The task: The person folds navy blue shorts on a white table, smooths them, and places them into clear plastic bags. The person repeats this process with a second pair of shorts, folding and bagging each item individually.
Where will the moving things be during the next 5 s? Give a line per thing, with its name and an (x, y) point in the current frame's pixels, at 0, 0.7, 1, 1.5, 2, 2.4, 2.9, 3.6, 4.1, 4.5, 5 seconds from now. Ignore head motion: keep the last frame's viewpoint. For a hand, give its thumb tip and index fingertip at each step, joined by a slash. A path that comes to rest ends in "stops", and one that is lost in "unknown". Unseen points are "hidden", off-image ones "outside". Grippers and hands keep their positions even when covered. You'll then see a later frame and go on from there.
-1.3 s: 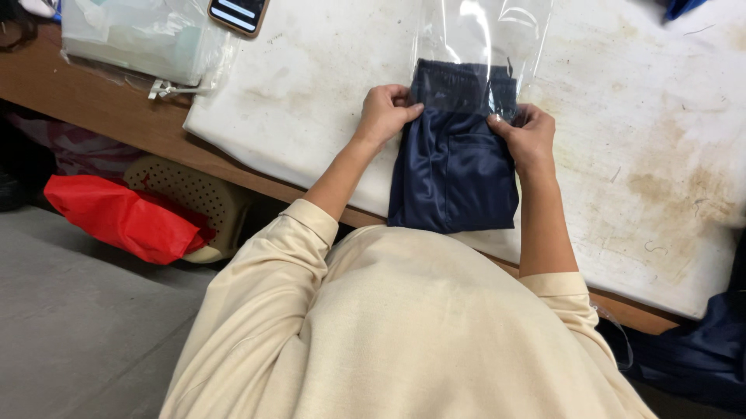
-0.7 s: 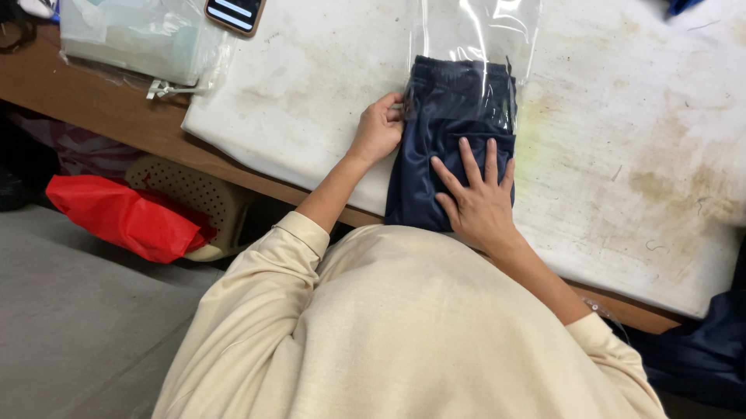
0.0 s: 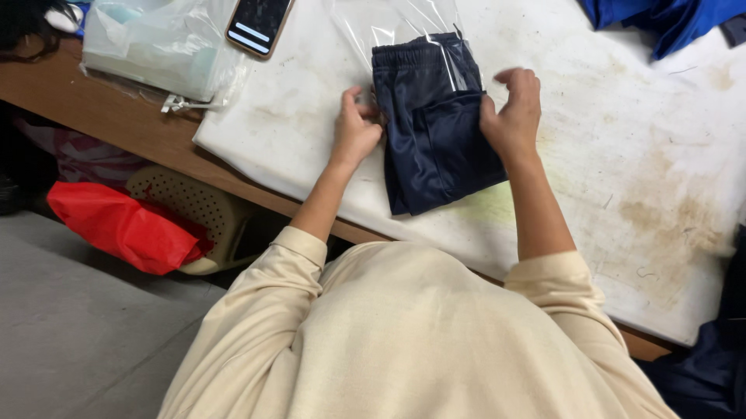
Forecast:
folded navy blue shorts: (434, 122) (429, 161) (428, 169) (430, 167) (436, 134) (430, 144) (452, 94) (466, 72) (445, 58) (447, 55) (438, 61)
clear plastic bag: (408, 37) (439, 78) (435, 93) (431, 113) (433, 91) (424, 76) (461, 65) (466, 45) (440, 43) (444, 45) (437, 57)
left hand: (379, 125)/(366, 91) (395, 148)/(398, 124) (401, 151)/(391, 144) (403, 171)/(397, 157) (411, 144)/(389, 120) (477, 123)/(481, 119) (528, 126)/(538, 123) (417, 110)/(430, 110) (425, 144)/(419, 110) (432, 132)/(433, 125) (401, 133)/(396, 133)
right hand: (477, 104)/(488, 80) (463, 148)/(474, 140) (479, 150)/(487, 167) (471, 175)/(485, 191) (493, 163)/(507, 156) (459, 178)/(474, 176) (484, 158)/(494, 152) (483, 119)/(480, 111) (476, 88)/(474, 77) (459, 84)/(454, 76) (435, 109)/(449, 108)

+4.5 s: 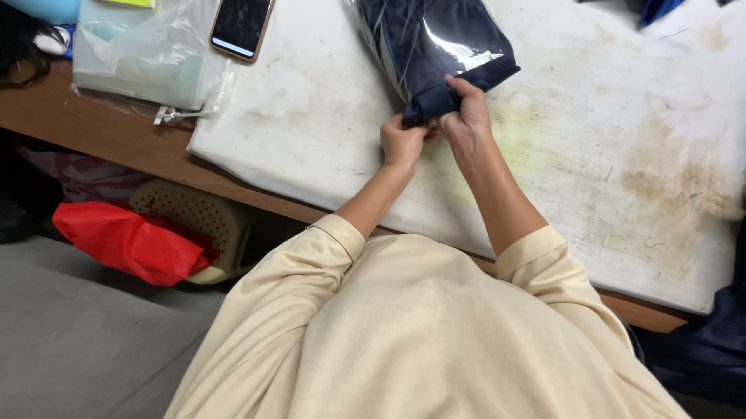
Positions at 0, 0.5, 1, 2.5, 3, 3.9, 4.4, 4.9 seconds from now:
folded navy blue shorts: (434, 42) (425, 49) (419, 49) (435, 69) (434, 68) (438, 61) (441, 58) (438, 48)
clear plastic bag: (430, 33) (423, 45) (419, 49) (435, 71) (436, 70) (439, 64) (441, 61) (438, 51)
left hand: (425, 122)/(427, 114) (395, 125)/(390, 125) (390, 125)/(384, 129) (401, 125)/(373, 88) (396, 142)/(366, 91) (384, 138)/(370, 101) (359, 150)/(374, 86) (464, 128)/(473, 76)
right hand: (448, 70)/(443, 62) (427, 98)/(441, 95) (393, 117)/(381, 90) (455, 148)/(446, 141) (456, 139)/(461, 100) (392, 140)/(385, 102) (480, 120)/(464, 74) (437, 26)/outside

